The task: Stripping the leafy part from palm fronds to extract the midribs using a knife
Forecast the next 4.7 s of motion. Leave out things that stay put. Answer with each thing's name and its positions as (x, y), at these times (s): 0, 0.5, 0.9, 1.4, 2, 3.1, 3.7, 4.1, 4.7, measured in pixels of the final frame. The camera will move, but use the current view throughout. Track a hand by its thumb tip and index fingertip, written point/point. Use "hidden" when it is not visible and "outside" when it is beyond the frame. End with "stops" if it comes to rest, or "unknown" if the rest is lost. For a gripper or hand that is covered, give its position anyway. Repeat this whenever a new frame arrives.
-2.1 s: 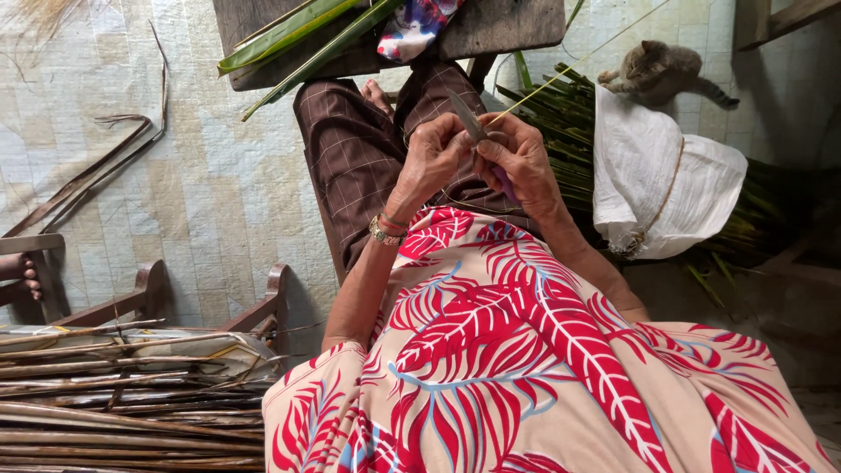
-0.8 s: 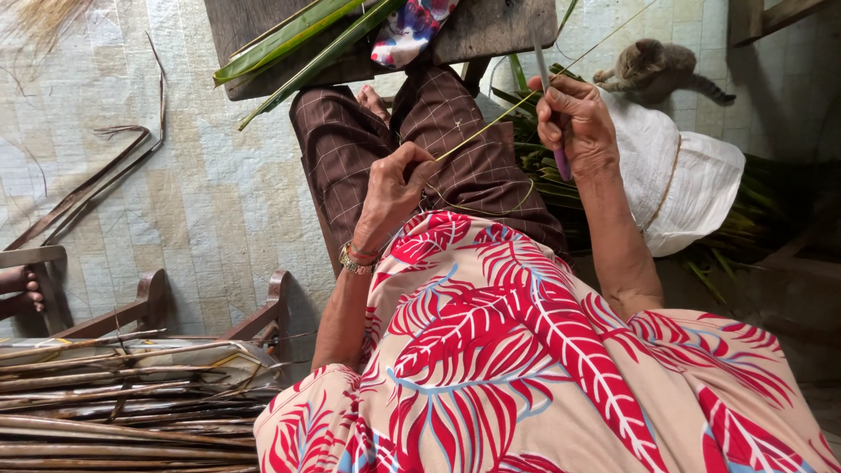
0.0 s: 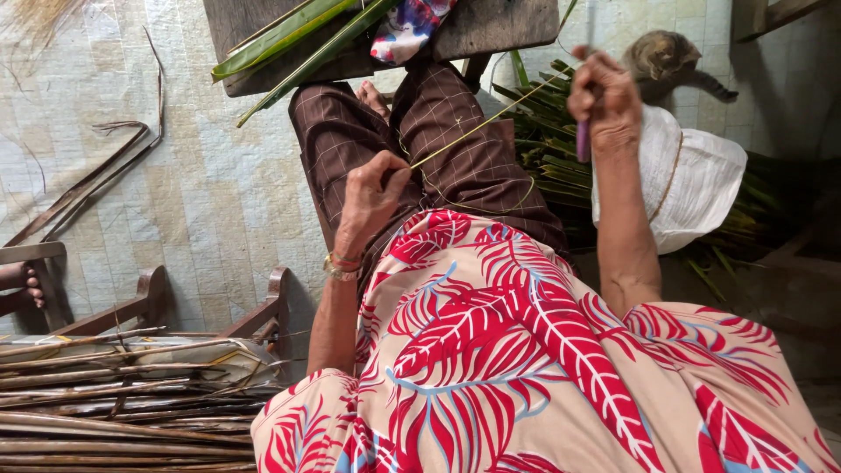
purple-handled knife: (586, 81) (511, 128) (553, 105) (481, 144) (538, 111) (493, 140) (506, 131) (538, 113) (490, 145)
thin yellow-green palm midrib: (523, 97) (538, 92) (528, 95) (542, 84) (524, 94) (471, 138) (454, 152) (441, 156) (469, 144)
left hand: (406, 177)/(406, 175) (439, 159)/(437, 154) (412, 171)/(411, 168) (442, 157)/(441, 158) (420, 170)/(419, 167) (469, 144)/(465, 145) (452, 159)/(446, 162) (420, 168)/(418, 172) (463, 156)/(460, 155)
right hand: (592, 53)/(580, 48) (506, 118)/(496, 113) (553, 88)/(538, 82) (477, 147)/(466, 134) (537, 93)/(525, 83) (491, 133)/(482, 128) (503, 121)/(492, 115) (537, 94)/(524, 86) (489, 141)/(481, 133)

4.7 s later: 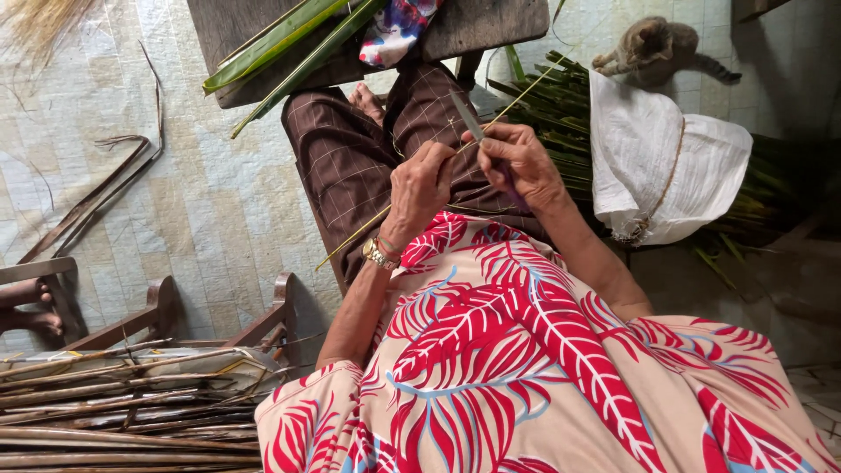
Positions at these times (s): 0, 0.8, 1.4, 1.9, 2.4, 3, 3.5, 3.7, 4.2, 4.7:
purple-handled knife: (485, 147) (535, 107) (507, 143) (547, 118) (520, 138) (557, 118) (553, 128) (495, 151) (541, 124) (604, 95)
thin yellow-green palm midrib: (463, 147) (443, 156) (470, 148) (452, 171) (471, 140) (461, 162) (458, 154) (469, 146) (461, 166) (430, 172)
left hand: (457, 160)/(453, 159) (413, 184)/(415, 174) (469, 155)/(472, 151) (429, 195)/(432, 195) (471, 146)/(471, 148) (452, 175)/(452, 177) (458, 164)/(459, 166) (478, 146)/(480, 148) (457, 173)/(460, 179) (399, 197)/(399, 201)
right hand: (483, 143)/(475, 135) (531, 98)/(519, 86) (506, 135)/(500, 124) (548, 106)/(537, 91) (512, 137)/(506, 119) (559, 105)/(545, 84) (543, 116)/(539, 90) (494, 149)/(487, 132) (542, 120)/(533, 100) (612, 76)/(601, 56)

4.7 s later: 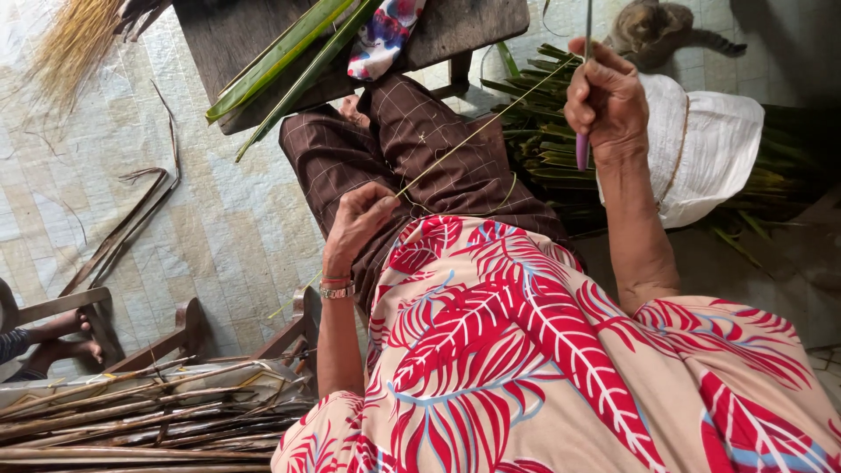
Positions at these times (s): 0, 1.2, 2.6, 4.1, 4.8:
purple-handled knife: (585, 81) (523, 112) (620, 60) (384, 150) (424, 84)
thin yellow-green palm midrib: (420, 176) (436, 173) (341, 168) (36, 311) (209, 227)
left hand: (394, 203)/(394, 207) (429, 186)/(431, 191) (329, 204)/(332, 208) (19, 347)/(1, 339) (155, 264)/(157, 258)
right hand: (591, 62)/(578, 43) (515, 104)/(502, 94) (622, 25)/(612, 24) (374, 144)/(356, 140) (418, 71)/(400, 61)

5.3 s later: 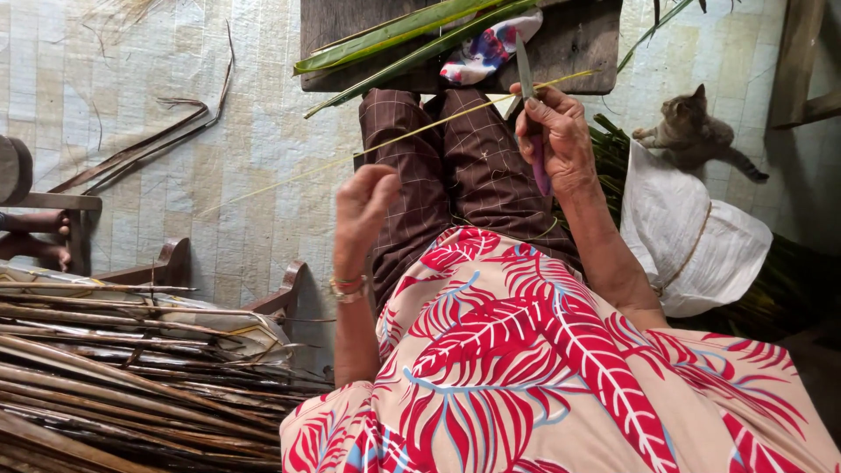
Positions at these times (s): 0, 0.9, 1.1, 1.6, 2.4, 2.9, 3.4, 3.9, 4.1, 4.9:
purple-handled knife: (531, 113) (510, 144) (525, 141) (594, 97) (538, 152) (580, 142) (578, 152) (557, 155) (560, 152) (597, 128)
thin yellow-green palm midrib: (374, 148) (435, 182) (441, 187) (447, 200) (465, 192) (452, 195) (456, 190) (462, 188) (460, 191) (453, 207)
left hand: (396, 181)/(399, 174) (473, 154)/(478, 157) (476, 168)/(480, 172) (485, 182)/(485, 184) (509, 153)/(513, 158) (487, 177)/(487, 178) (492, 162)/(491, 167) (502, 170)/(503, 170) (499, 173)/(499, 173) (494, 185)/(493, 187)
right hand: (527, 101)/(515, 88) (507, 134)/(501, 128) (522, 130)/(516, 123) (600, 84)/(586, 77) (534, 142)/(533, 138) (577, 116)/(576, 111) (571, 133)/(571, 123) (556, 141)/(551, 134) (559, 139)/(556, 134) (599, 109)/(586, 101)

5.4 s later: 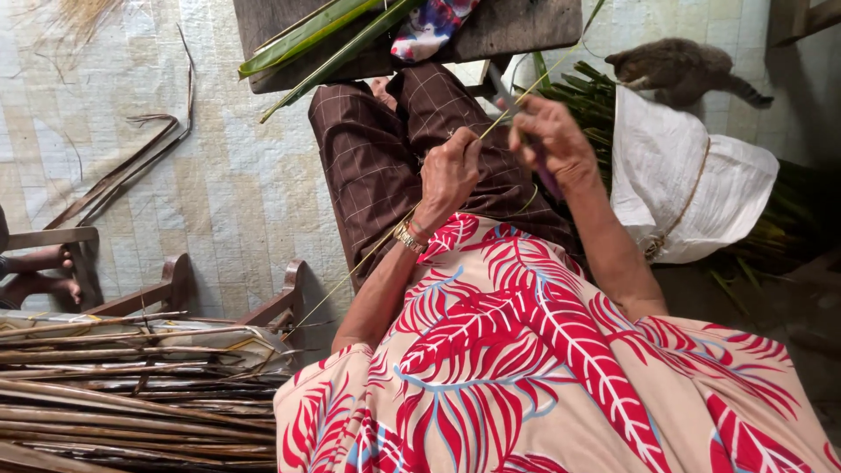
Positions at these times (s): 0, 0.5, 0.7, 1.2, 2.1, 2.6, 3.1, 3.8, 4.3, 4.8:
purple-handled knife: (523, 131) (547, 118) (554, 115) (571, 98) (527, 125) (560, 106) (534, 131) (569, 104) (580, 87) (544, 130)
thin yellow-green palm midrib: (439, 184) (434, 190) (434, 195) (430, 206) (434, 188) (424, 200) (433, 183) (426, 203) (433, 200) (433, 183)
left hand: (478, 143)/(478, 146) (474, 162)/(475, 163) (472, 170)/(469, 172) (472, 175)/(467, 180) (476, 161)/(476, 162) (464, 176)/(461, 177) (466, 152)/(470, 157) (461, 177)/(463, 184) (482, 165)/(476, 167) (475, 145)/(473, 146)
right hand: (515, 118)/(511, 105) (546, 104)/(531, 98) (552, 96)/(537, 96) (574, 68)/(560, 71) (525, 116)/(513, 112) (559, 87)/(544, 88) (524, 117)/(509, 100) (569, 79)/(552, 77) (587, 63)/(570, 59) (535, 104)/(533, 105)

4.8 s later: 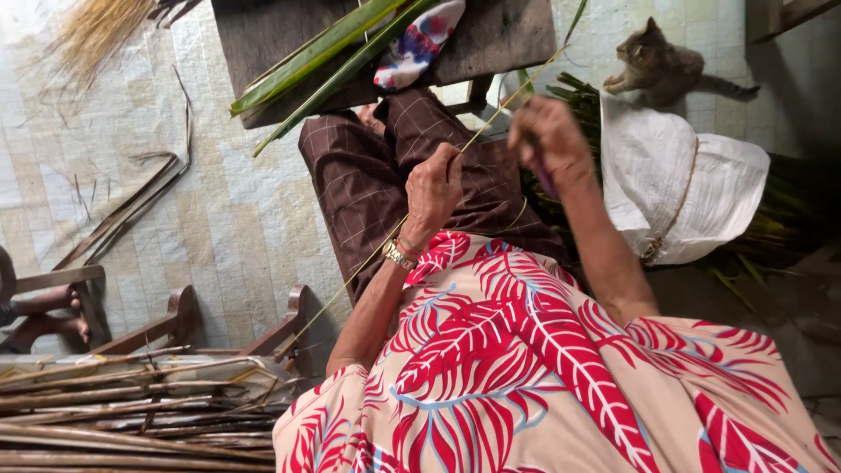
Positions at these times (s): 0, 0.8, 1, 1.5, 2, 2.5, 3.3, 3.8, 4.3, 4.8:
purple-handled knife: (528, 137) (513, 145) (539, 133) (575, 106) (600, 104) (529, 144) (522, 143) (573, 125) (615, 98) (545, 143)
thin yellow-green palm midrib: (423, 198) (441, 182) (440, 188) (437, 204) (431, 203) (449, 190) (446, 184) (439, 197) (425, 197) (439, 186)
left hand: (460, 158)/(459, 159) (477, 156)/(476, 158) (473, 166)/(473, 169) (476, 168)/(484, 179) (477, 160)/(482, 161) (495, 150)/(502, 155) (490, 147)/(489, 147) (489, 166)/(486, 165) (477, 154)/(473, 157) (496, 150)/(493, 153)
right hand: (517, 113)/(515, 114) (510, 133)/(503, 122) (532, 120)/(519, 111) (576, 87)/(561, 82) (596, 79)/(583, 76) (525, 134)/(517, 125) (515, 136)/(501, 124) (566, 101)/(554, 105) (614, 65)/(603, 69) (535, 122)/(526, 120)

